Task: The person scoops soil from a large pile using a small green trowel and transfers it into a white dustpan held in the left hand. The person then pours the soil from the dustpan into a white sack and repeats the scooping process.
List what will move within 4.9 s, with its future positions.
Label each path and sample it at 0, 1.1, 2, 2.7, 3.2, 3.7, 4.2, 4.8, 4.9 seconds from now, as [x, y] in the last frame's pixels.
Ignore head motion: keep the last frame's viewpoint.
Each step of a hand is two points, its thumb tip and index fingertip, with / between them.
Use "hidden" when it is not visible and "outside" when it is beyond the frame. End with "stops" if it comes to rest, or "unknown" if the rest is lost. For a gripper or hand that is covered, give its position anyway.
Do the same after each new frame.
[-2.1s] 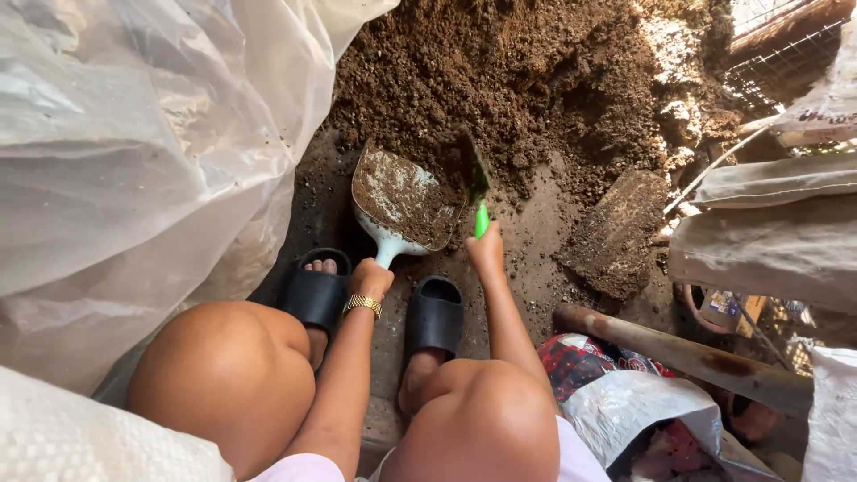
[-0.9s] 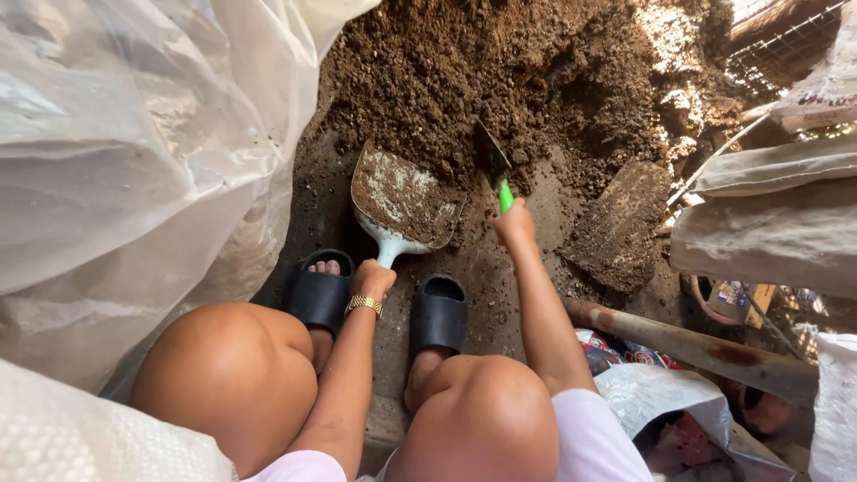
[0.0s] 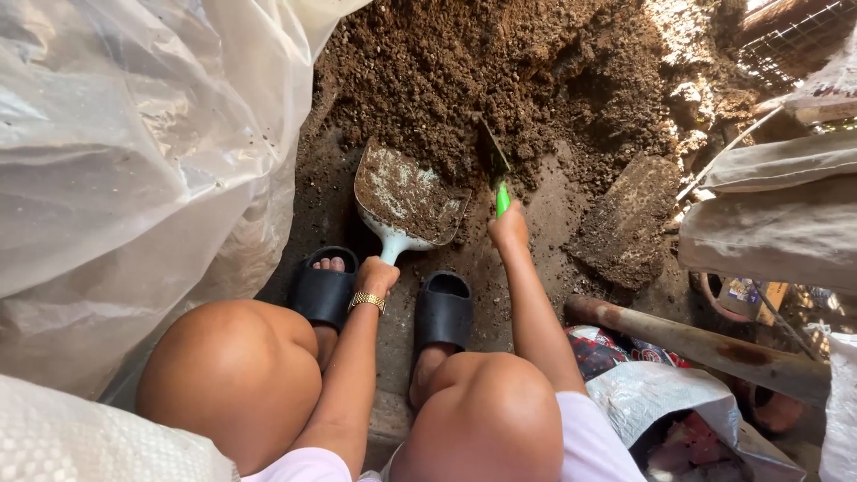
white dustpan: [406, 205] [408, 205] [409, 208] [408, 205] [408, 206] [414, 190] [421, 186] stops
small green trowel: [497, 165] [483, 180] [510, 174] [516, 176] [508, 189] [496, 180] [587, 193] [560, 145] [539, 145]
left hand: [390, 274]/[385, 267] [392, 276]/[387, 268] [394, 276]/[388, 270] [392, 274]/[387, 268] [392, 273]/[386, 266] [399, 253]/[397, 247] [400, 242]/[392, 239] stops
right hand: [494, 222]/[509, 210] [488, 241]/[504, 227] [485, 222]/[492, 218] [514, 233]/[528, 222] [517, 244]/[529, 232] [497, 244]/[511, 231] [566, 231]/[575, 233] [535, 184]/[536, 187] [518, 193]/[521, 193]

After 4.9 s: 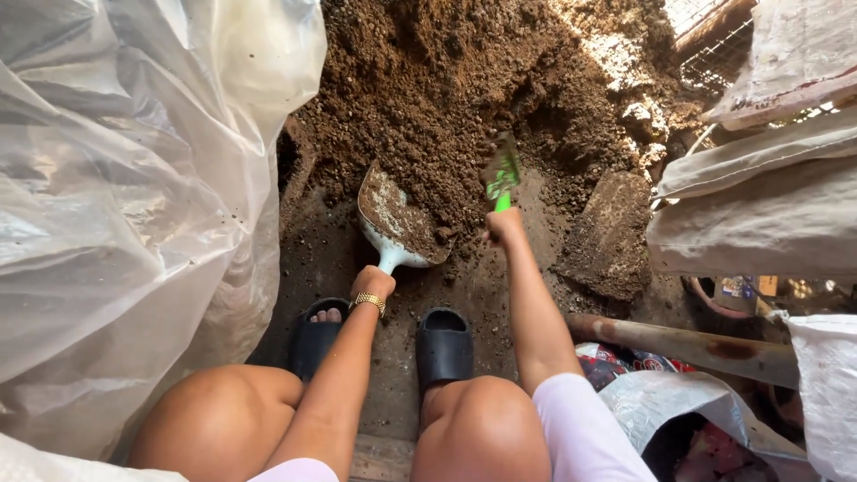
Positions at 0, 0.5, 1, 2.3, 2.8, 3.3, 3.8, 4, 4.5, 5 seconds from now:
small green trowel: [502, 177] [490, 161] [488, 144] [533, 117] [517, 132] [494, 172] [479, 194] [450, 219] stops
right hand: [491, 222]/[494, 222] [494, 209]/[502, 203] [496, 199]/[509, 191] [526, 161]/[543, 143] [511, 182]/[523, 158] [499, 217]/[505, 196] [493, 240]/[496, 222] [461, 264]/[465, 245] [459, 272]/[462, 252] [471, 271]/[471, 251]

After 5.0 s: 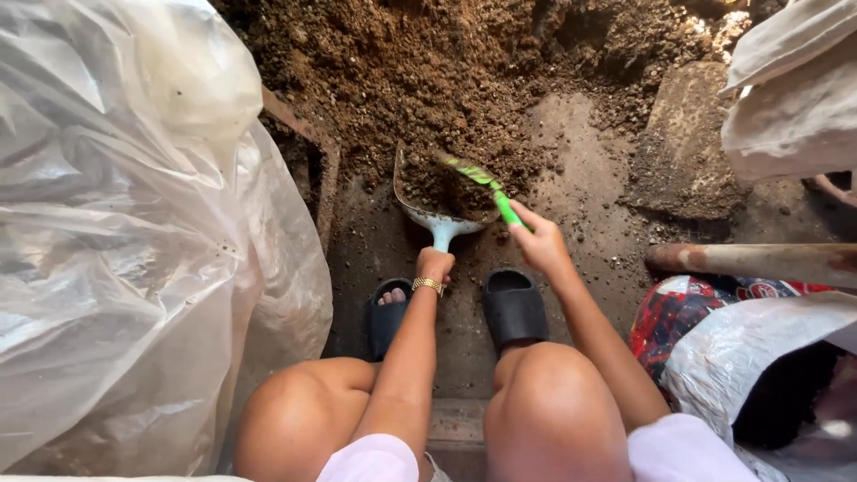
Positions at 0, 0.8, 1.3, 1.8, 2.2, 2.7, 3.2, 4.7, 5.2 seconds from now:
small green trowel: [485, 181] [586, 211] [538, 153] [590, 246] [594, 179] [564, 133] [548, 272] [473, 171] [453, 199]
left hand: [449, 262]/[441, 258] [413, 263]/[415, 264] [408, 268]/[410, 268] [412, 269]/[414, 269] [412, 270]/[413, 271] [414, 268]/[413, 268] [416, 261]/[417, 260] [448, 277]/[444, 271] [450, 277]/[443, 271]
right hand: [513, 227]/[510, 205] [588, 252]/[601, 241] [542, 193]/[554, 175] [569, 278]/[570, 274] [583, 218]/[581, 214] [569, 164]/[564, 168] [567, 326]/[577, 299] [488, 205]/[493, 187] [481, 239]/[483, 219]

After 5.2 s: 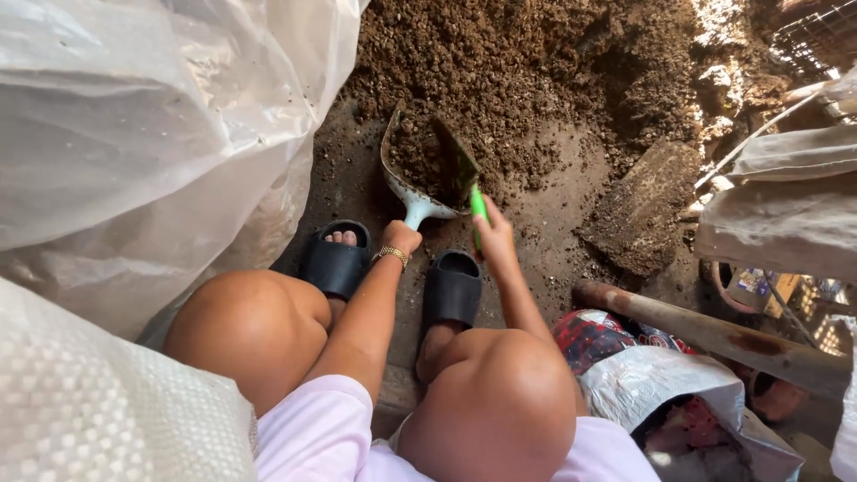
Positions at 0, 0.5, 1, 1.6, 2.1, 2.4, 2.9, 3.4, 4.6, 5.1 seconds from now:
small green trowel: [463, 165] [450, 176] [480, 193] [469, 181] [472, 202] [452, 183] [462, 178] [467, 173] [545, 195] [503, 144]
right hand: [475, 215]/[481, 197] [466, 230]/[470, 204] [498, 242]/[503, 221] [484, 233]/[490, 211] [497, 251]/[498, 230] [477, 229]/[479, 207] [483, 229]/[485, 208] [481, 222]/[486, 204] [535, 219]/[541, 215] [509, 196]/[517, 179]

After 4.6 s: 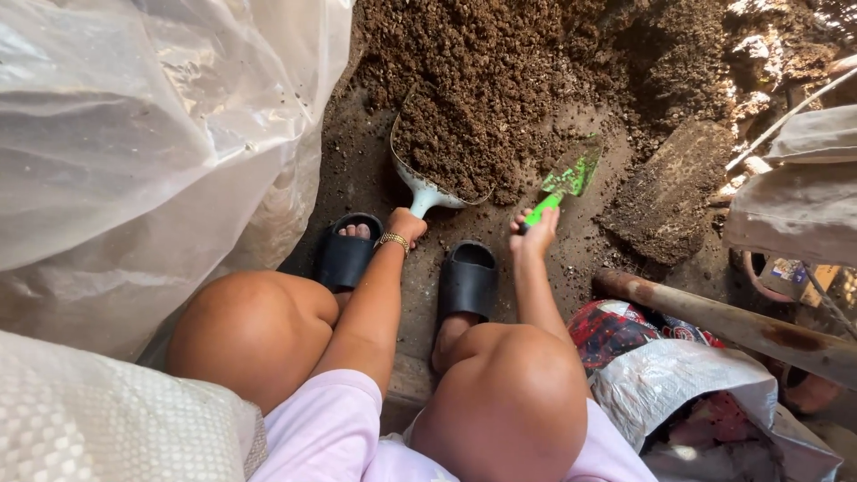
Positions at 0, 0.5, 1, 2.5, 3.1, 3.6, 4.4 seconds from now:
white dustpan: [438, 158] [438, 157] [438, 157] [439, 153] [435, 158] [430, 175] [430, 175]
small green trowel: [562, 182] [517, 130] [533, 255] [518, 165] [486, 162] [494, 187] [502, 189]
left hand: [420, 233]/[412, 219] [420, 234]/[411, 219] [422, 232]/[413, 219] [414, 227]/[408, 220] [415, 232]/[409, 220] [413, 342]/[411, 335] [417, 298]/[414, 302]
right hand: [552, 207]/[558, 203] [524, 185]/[533, 167] [537, 266]/[549, 251] [524, 210]/[534, 197] [496, 214]/[504, 192] [513, 225]/[519, 207] [521, 230]/[530, 211]

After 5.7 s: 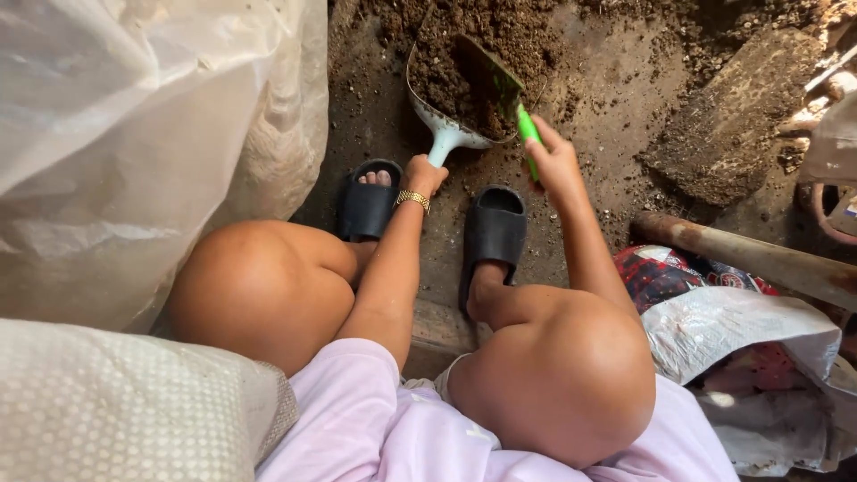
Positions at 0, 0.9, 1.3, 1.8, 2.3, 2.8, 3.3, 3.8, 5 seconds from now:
white dustpan: [457, 96] [465, 96] [470, 95] [468, 97] [468, 96] [467, 95] [473, 95] stops
small green trowel: [502, 87] [502, 77] [522, 49] [516, 59] [510, 39] [470, 27] [518, 39] [547, 49] [539, 64]
right hand: [528, 142]/[532, 118] [533, 132]/[535, 105] [554, 112]/[553, 78] [547, 121]/[548, 91] [541, 102]/[542, 71] [510, 77]/[489, 49] [547, 85]/[550, 64] [573, 114]/[578, 88] [541, 126]/[550, 95]

